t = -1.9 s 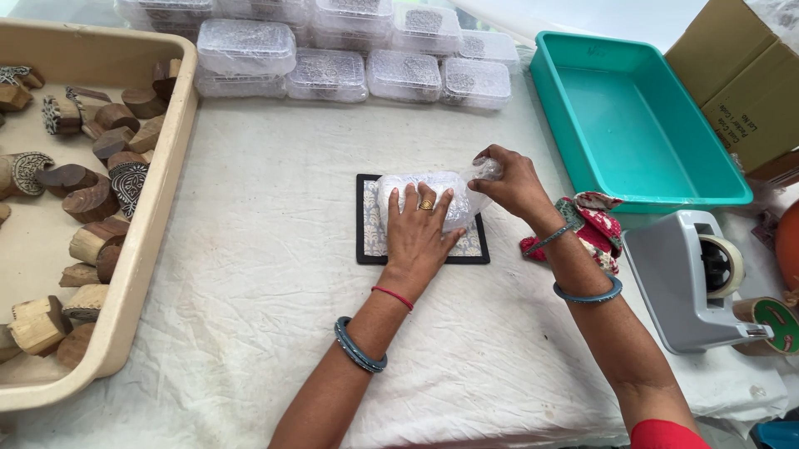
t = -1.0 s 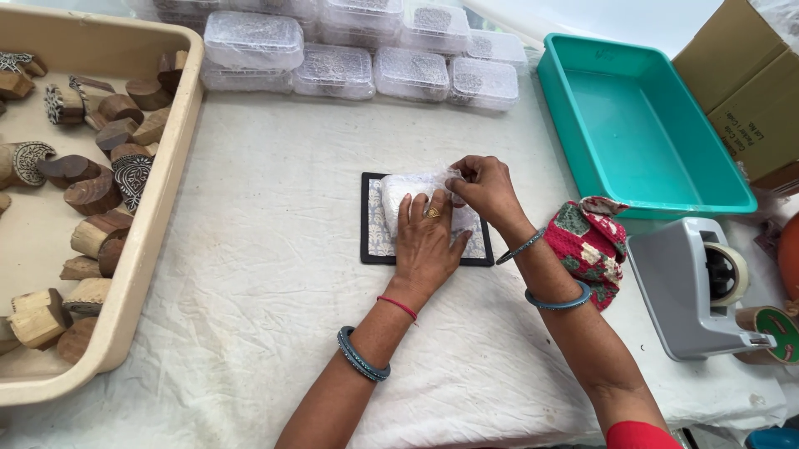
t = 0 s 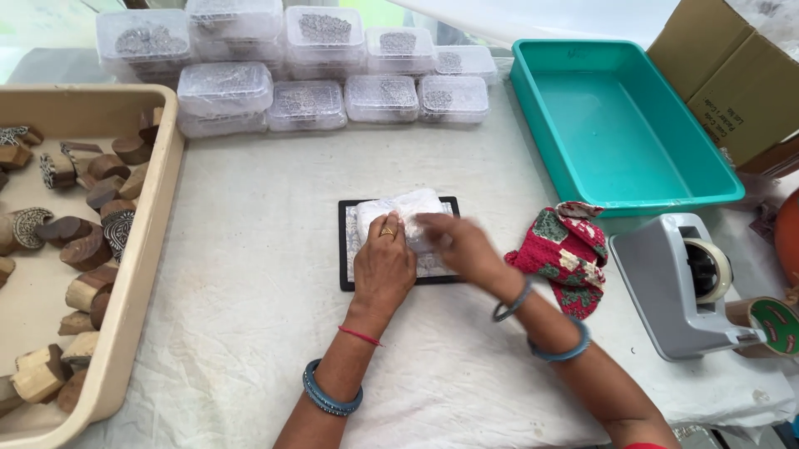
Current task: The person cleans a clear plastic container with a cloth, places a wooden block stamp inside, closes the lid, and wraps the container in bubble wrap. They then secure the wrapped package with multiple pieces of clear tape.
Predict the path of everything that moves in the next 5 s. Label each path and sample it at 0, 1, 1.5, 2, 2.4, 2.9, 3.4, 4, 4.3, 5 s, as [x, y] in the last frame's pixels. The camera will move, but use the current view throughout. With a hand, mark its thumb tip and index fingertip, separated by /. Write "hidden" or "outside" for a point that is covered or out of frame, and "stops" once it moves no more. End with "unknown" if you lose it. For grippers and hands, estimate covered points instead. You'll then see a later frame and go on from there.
right hand: [439, 239]/[426, 210] [413, 228]/[405, 202] [414, 228]/[403, 209] [409, 231]/[400, 209] [453, 207]/[445, 187] [413, 250]/[409, 220] [410, 224]/[400, 209] [571, 242]/[565, 230] [786, 312]/[786, 312] [752, 315]/[743, 315]

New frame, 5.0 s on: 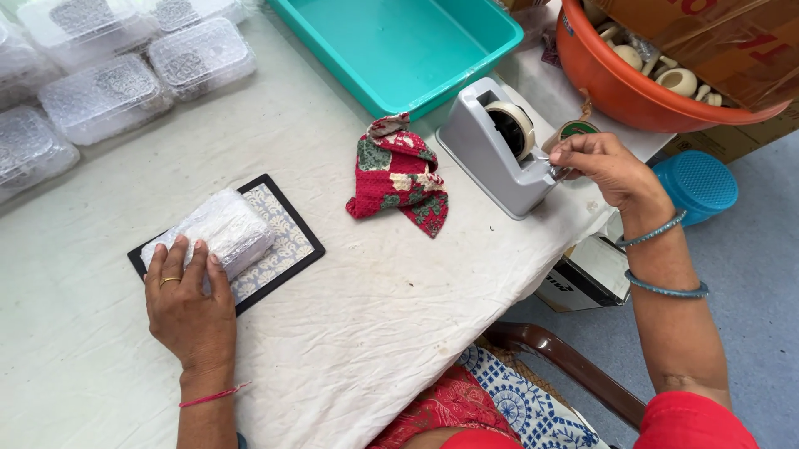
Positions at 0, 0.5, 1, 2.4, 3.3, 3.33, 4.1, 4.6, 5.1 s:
bubble-wrapped plastic container: [210, 243] [208, 238] [203, 240] [216, 251] [225, 254] [225, 254] [224, 257] [217, 255] [214, 251]
piece of clear tape: [544, 158] [565, 175] [562, 180] [184, 228] [195, 231] [196, 232] [202, 239] [176, 235] hidden
right hand: [556, 158]/[552, 159] [583, 184]/[582, 187] [569, 185]/[568, 188] [185, 225]/[205, 223] [201, 229]/[211, 221] [200, 229]/[210, 221] [208, 240]/[229, 219] [199, 225]/[174, 225] [203, 200]/[185, 188]

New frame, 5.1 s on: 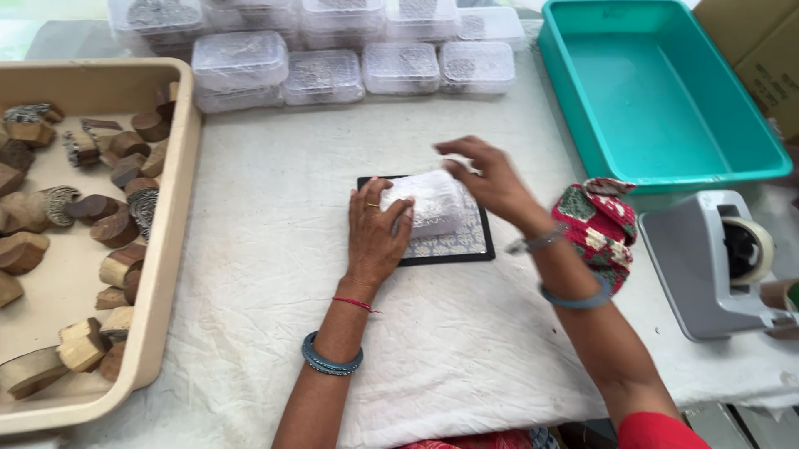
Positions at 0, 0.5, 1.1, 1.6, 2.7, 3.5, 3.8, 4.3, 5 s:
piece of clear tape: hidden hidden [774, 302] outside [785, 332] [401, 200] [397, 200] [402, 201] [406, 203]
left hand: [412, 213]/[411, 206] [400, 222]/[392, 214] [399, 218]/[357, 196] [400, 221]/[360, 200] [408, 219]/[366, 200] [413, 223]/[370, 201] [414, 222]/[371, 200] [413, 224]/[392, 183] [415, 224]/[401, 187]
right hand: [444, 166]/[435, 151] outside [792, 301]/[777, 299] outside [780, 328]/[785, 344] [404, 197]/[420, 199] [400, 199]/[414, 199] [401, 203]/[411, 196] [411, 207]/[412, 187]

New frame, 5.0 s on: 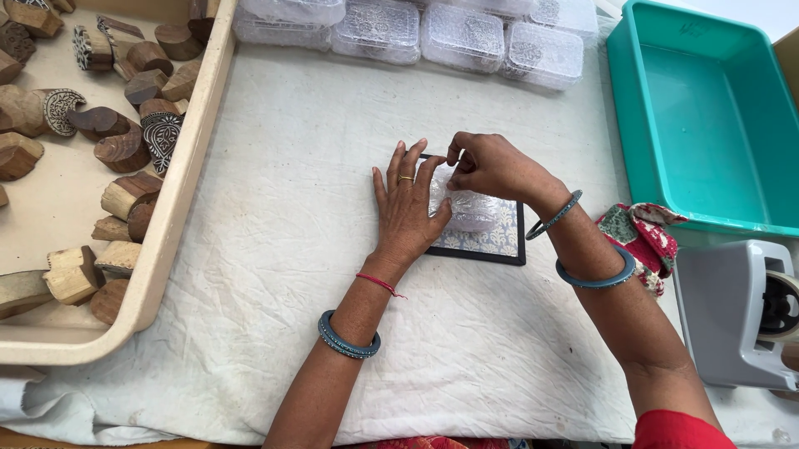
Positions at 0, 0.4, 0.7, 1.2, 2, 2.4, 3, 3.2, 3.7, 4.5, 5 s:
piece of clear tape: hidden hidden hidden hidden hidden hidden hidden [798, 360] outside [595, 261] [449, 196]
left hand: [448, 203]/[444, 161] [450, 204]/[450, 185] [450, 207]/[443, 184] [450, 206]/[426, 157] [445, 220]/[451, 187] [457, 238]/[458, 204] [449, 243]/[447, 212] [443, 242]/[443, 212] [436, 242]/[443, 211] [443, 250]/[452, 208] [438, 245]/[449, 206]
right hand: [450, 184]/[454, 163] [452, 179]/[462, 165] [455, 179]/[467, 166] [450, 189]/[485, 162] [476, 231]/[465, 202] [497, 248]/[493, 218] outside outside outside unknown

